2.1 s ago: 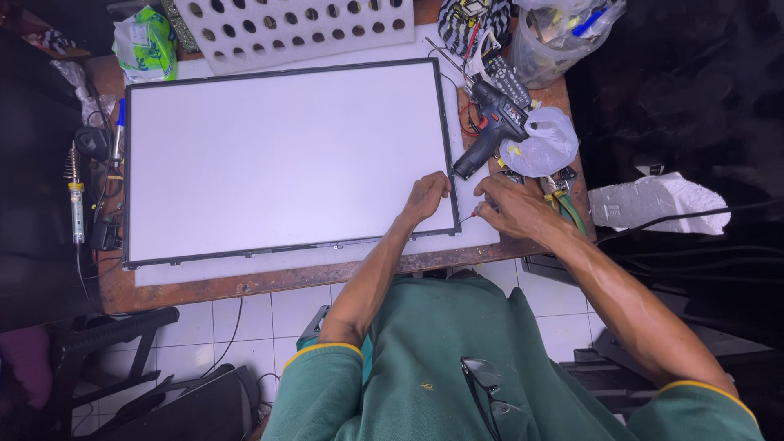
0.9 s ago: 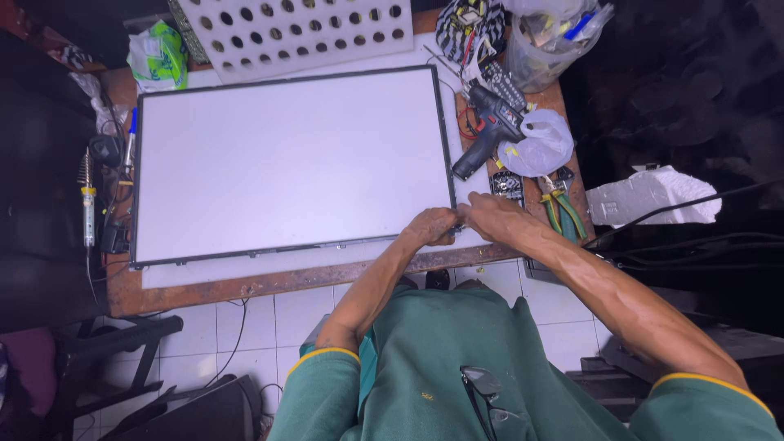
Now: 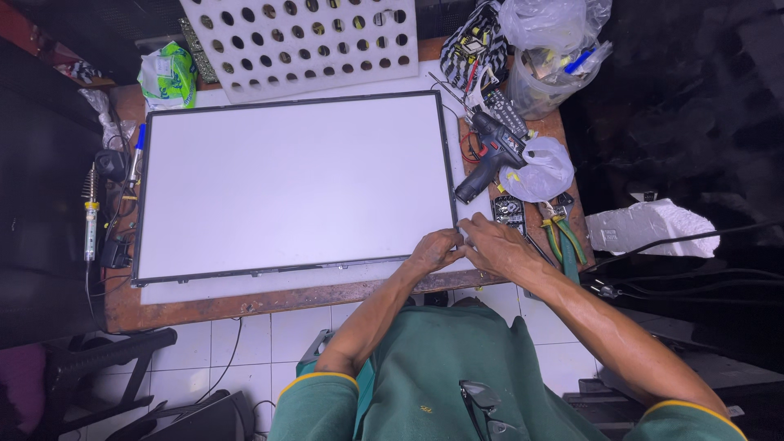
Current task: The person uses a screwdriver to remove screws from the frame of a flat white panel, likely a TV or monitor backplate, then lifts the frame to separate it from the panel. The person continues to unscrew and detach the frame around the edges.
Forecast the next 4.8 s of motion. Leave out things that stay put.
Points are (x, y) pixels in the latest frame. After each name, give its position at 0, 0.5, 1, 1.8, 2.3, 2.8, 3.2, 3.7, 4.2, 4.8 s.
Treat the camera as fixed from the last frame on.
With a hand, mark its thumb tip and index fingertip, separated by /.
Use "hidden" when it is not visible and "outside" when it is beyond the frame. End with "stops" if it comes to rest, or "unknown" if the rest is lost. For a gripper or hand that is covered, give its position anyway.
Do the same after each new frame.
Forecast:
small screwdriver with red collar: (466, 238) (467, 240) (462, 241) (466, 247) (480, 212) (481, 132) (479, 187) (481, 227) (486, 219) (474, 126)
left hand: (467, 250)/(459, 248) (471, 255)/(465, 248) (470, 257)/(460, 250) (467, 259)/(461, 250) (465, 259)/(461, 251) (465, 250)/(462, 247) (439, 222)/(442, 219) (446, 238)/(452, 235) (453, 219)/(461, 238) (439, 175)/(450, 179)
right hand: (463, 251)/(463, 228) (475, 251)/(471, 232) (463, 250)/(459, 227) (490, 249)/(475, 252) (492, 214)/(471, 206) (478, 134)/(473, 118) (482, 178)/(472, 166) (485, 222)/(478, 212) (496, 215)/(484, 198) (476, 124)/(470, 112)

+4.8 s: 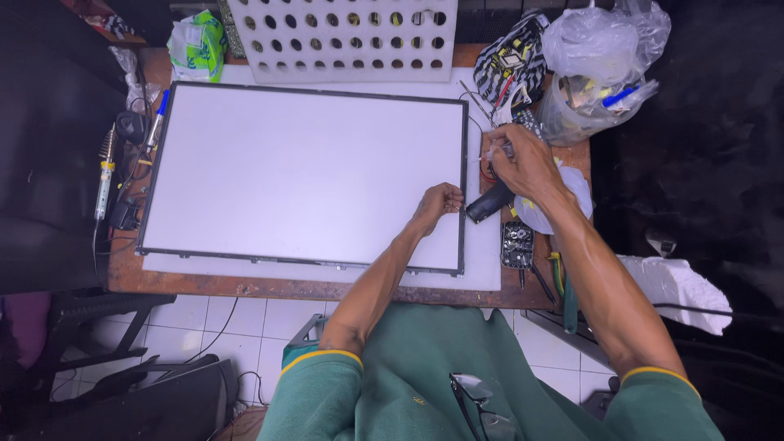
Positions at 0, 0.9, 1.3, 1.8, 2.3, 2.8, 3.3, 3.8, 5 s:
small screwdriver with red collar: (492, 153) (479, 140) (474, 142) (480, 141) stops
left hand: (451, 190)/(461, 194) (464, 173)/(467, 157) (464, 174)/(467, 159) (467, 167)/(467, 154) (466, 167)/(467, 154) (466, 167)/(467, 155) (468, 165)/(469, 155) (475, 156)/(470, 155) (467, 154)/(469, 153)
right hand: (494, 151)/(490, 137) (483, 126)/(480, 121) (473, 143)/(473, 132) (481, 140)/(482, 137) (487, 135)/(488, 132) (484, 145)/(482, 139) (478, 130)/(491, 134) (469, 134)/(490, 121) (488, 139)/(474, 127)

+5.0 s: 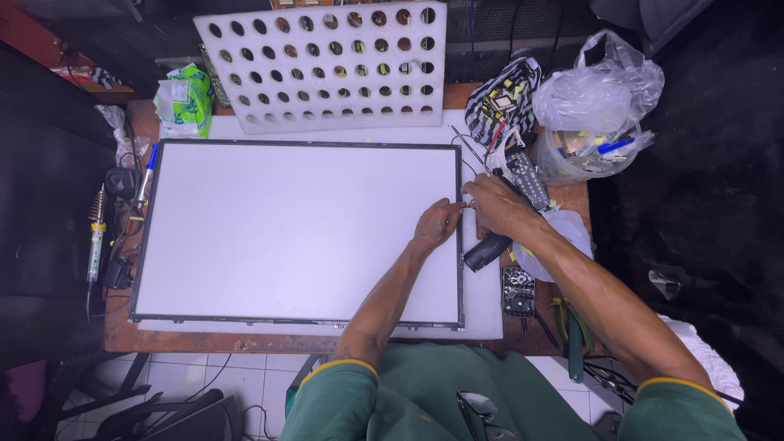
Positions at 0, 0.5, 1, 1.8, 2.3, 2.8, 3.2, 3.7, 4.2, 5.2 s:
small screwdriver with red collar: (473, 203) (475, 206) (478, 205) (480, 146) (477, 142) (471, 147) (468, 147) (466, 145) (466, 144) (465, 137)
left hand: (461, 212)/(464, 209) (465, 220)/(467, 209) (465, 219)/(465, 208) (439, 169)/(445, 179) (450, 174)/(449, 165) (455, 173)/(458, 159) (456, 173)/(459, 159) (462, 162)/(463, 160) (457, 160)/(462, 154) (466, 165)/(463, 151)
right hand: (481, 206)/(466, 193) (482, 210)/(470, 192) (484, 210)/(473, 190) (476, 144)/(481, 139) (475, 138)/(478, 135) (472, 147)/(472, 144) (467, 136)/(486, 139) (457, 151)/(461, 129) (466, 149)/(462, 131) (471, 136)/(462, 124)

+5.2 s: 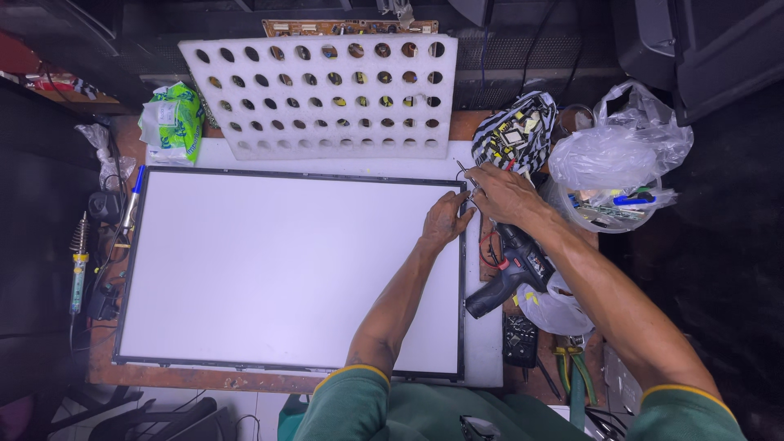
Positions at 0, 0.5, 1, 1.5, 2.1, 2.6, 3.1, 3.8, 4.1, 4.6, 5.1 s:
small screwdriver with red collar: (473, 191) (473, 186) (433, 167) (437, 169) (437, 169) (436, 174) (425, 176) (434, 173) (431, 173) (425, 173) (422, 176)
left hand: (471, 211)/(469, 195) (463, 200)/(459, 199) (404, 196)/(414, 200) (410, 197)/(427, 195) (409, 201)/(426, 198) (411, 205)/(428, 201) (408, 209)/(424, 206) (401, 215)/(418, 212) (395, 217)/(412, 215) (388, 213)/(404, 213) (393, 211)/(410, 211)
right hand: (479, 192)/(469, 176) (477, 187)/(466, 170) (435, 168)/(430, 155) (440, 170)/(434, 157) (440, 165)/(441, 157) (439, 167)/(453, 173) (423, 171)/(428, 161) (436, 166)/(442, 147) (432, 175)/(440, 148) (430, 176)/(425, 149) (420, 167)/(435, 159)

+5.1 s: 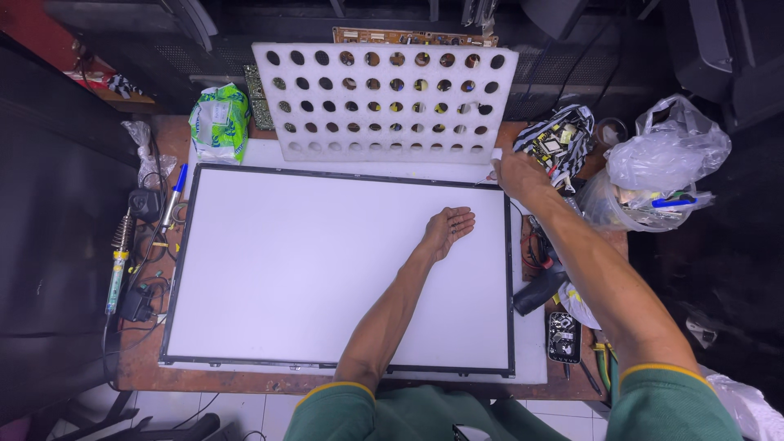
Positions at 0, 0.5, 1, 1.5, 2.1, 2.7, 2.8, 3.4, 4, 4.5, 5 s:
small screwdriver with red collar: (494, 174) (488, 173) (488, 174) (494, 179) (434, 186) (432, 171) stops
left hand: (456, 209)/(469, 210) (449, 208)/(462, 210) (447, 210)/(459, 212) (444, 211)/(458, 213) (415, 202)/(424, 199) (395, 202)/(404, 194) (396, 202)/(405, 194) (386, 200)/(395, 192) stops
right hand: (496, 165)/(505, 159) (488, 176)/(486, 153) (490, 175)/(485, 156) (505, 186)/(494, 172) (440, 190)/(437, 175) (436, 172)/(437, 165) (433, 172)/(435, 163) (426, 170)/(429, 162) (432, 173)/(430, 167) (432, 172)/(432, 164) (427, 149)/(438, 129)

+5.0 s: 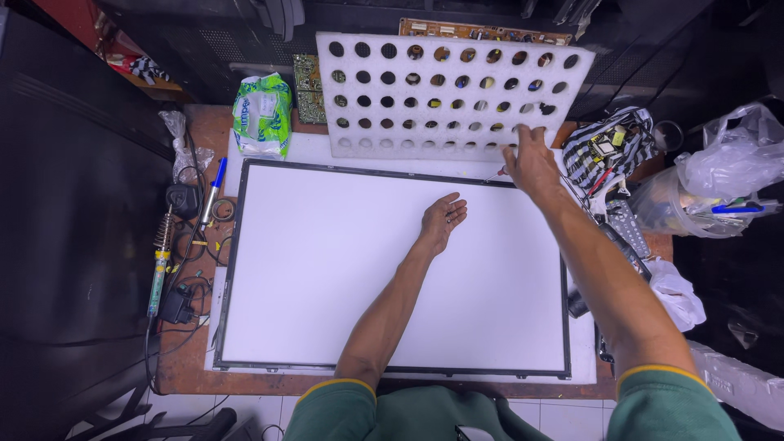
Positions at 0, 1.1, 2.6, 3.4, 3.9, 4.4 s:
small screwdriver with red collar: (505, 169) (507, 171) (512, 173) (472, 177) (465, 178) (458, 169)
left hand: (450, 205)/(457, 196) (465, 203)/(471, 194) (469, 198)/(477, 196) (452, 192)/(458, 182) (452, 192)/(454, 180) (444, 199)/(446, 186)
right hand: (507, 151)/(518, 130) (509, 166)/(521, 154) (530, 180)/(516, 167) (477, 181)/(476, 172) (474, 182)/(470, 173) (458, 160)/(470, 160)

